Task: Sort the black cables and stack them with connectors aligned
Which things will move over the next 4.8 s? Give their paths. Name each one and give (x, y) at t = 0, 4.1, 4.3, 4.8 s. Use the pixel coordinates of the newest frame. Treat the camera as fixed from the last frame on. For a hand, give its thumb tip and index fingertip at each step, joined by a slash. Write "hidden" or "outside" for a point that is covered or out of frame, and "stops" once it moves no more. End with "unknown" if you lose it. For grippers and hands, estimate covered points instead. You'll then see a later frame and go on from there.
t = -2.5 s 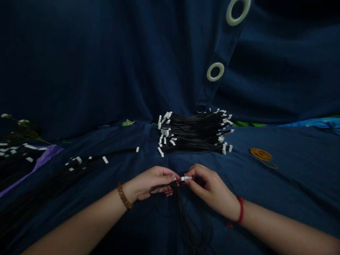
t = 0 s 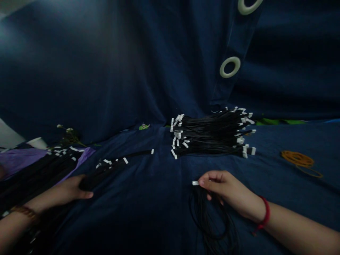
looped black wire harness with white connectors: (207, 216) (204, 204) (205, 211) (211, 209)
slim bundle of black cables with white connectors: (80, 187) (121, 146) stops
left hand: (94, 189)/(90, 179) (125, 148)/(119, 144) (144, 150)/(143, 142) (205, 179)/(201, 178)

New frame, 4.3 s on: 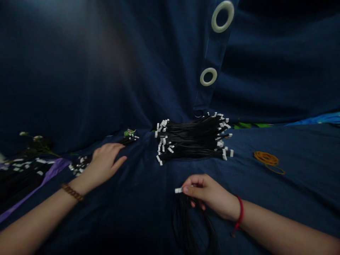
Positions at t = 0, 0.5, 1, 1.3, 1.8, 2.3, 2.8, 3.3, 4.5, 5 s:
looped black wire harness with white connectors: (187, 220) (192, 217) (187, 218) (188, 216) (189, 217) (189, 217) (189, 216) (186, 220) (182, 211) (177, 202)
left hand: (125, 159)/(125, 150) (186, 186)/(183, 185) (179, 173)/(179, 183) (170, 173)/(178, 180) (180, 185)/(177, 197) (181, 189)/(178, 200) (179, 192)/(180, 196) (183, 196)/(180, 200) (178, 188)/(178, 188) (176, 186)/(180, 178)
right hand: (181, 188)/(183, 193) (181, 192)/(186, 194) (178, 191)/(181, 196) (181, 185)/(184, 190) (181, 189)/(184, 192) (180, 189)/(185, 194) (181, 188)/(184, 187) (178, 193)/(184, 192) (182, 203)/(182, 191) (200, 209)/(184, 182)

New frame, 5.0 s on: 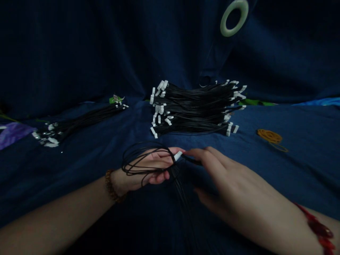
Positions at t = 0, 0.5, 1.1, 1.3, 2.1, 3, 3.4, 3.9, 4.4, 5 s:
looped black wire harness with white connectors: (176, 178) (185, 188) (185, 187) (183, 188) (178, 179) (180, 177) (178, 177) (176, 176) (175, 176) (177, 182)
left hand: (175, 162)/(178, 152) (181, 168)/(186, 161) (182, 167)/(179, 166) (183, 166)/(183, 166) (172, 163)/(180, 150) (174, 161)/(180, 149) (173, 160)/(180, 147) (177, 168)/(183, 153) (177, 169)/(185, 154) (178, 168)/(186, 157)
right hand: (204, 187)/(188, 157) (191, 170)/(182, 165) (191, 168)/(189, 170) (190, 171)/(189, 173) (219, 208)/(205, 215) (195, 180)/(184, 173) (282, 86)/(268, 88) (206, 177)/(205, 184) (204, 176)/(206, 187) (200, 178)/(202, 187)

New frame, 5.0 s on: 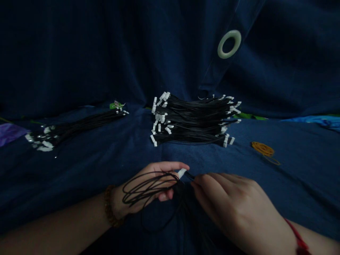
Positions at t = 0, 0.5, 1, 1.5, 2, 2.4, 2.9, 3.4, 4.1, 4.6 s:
looped black wire harness with white connectors: (177, 193) (177, 185) (179, 187) (179, 186) (180, 186) (177, 187) (178, 193) (178, 196) (177, 189) (180, 190)
left hand: (178, 178)/(186, 167) (173, 172)/(179, 159) (178, 174)/(182, 160) (178, 172)/(181, 159) (175, 171)/(180, 159) (179, 178)/(184, 162) (181, 172)/(187, 163) (182, 172)/(186, 164) (176, 174)/(181, 159) (179, 174)/(184, 160)
right hand: (200, 190)/(203, 200) (223, 191)/(218, 187) (188, 189)/(188, 201) (203, 180)/(191, 179) (267, 115)/(250, 114) (202, 182)/(203, 187) (202, 182)/(203, 189) (198, 179)/(198, 184) (189, 190)/(192, 208) (194, 190)/(189, 195)

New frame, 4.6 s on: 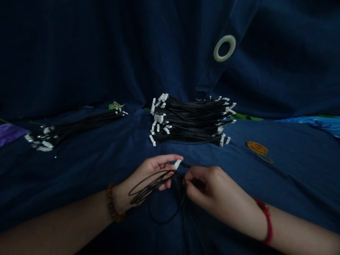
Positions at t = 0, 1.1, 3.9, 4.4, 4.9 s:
looped black wire harness with white connectors: (177, 187) (174, 181) stops
right hand: (191, 186)/(186, 191) (202, 181)/(199, 185) (264, 112)/(258, 116) (200, 179)/(198, 184) (200, 179)/(201, 187)

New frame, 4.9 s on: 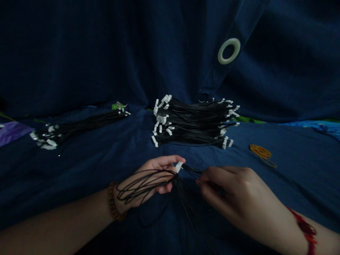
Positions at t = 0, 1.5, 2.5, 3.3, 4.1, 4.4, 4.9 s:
right hand: (203, 182)/(204, 190) (192, 187)/(188, 196) (251, 124)/(246, 124) (201, 181)/(198, 187) (201, 185)/(199, 191) (202, 186)/(200, 191) (202, 185)/(204, 193)

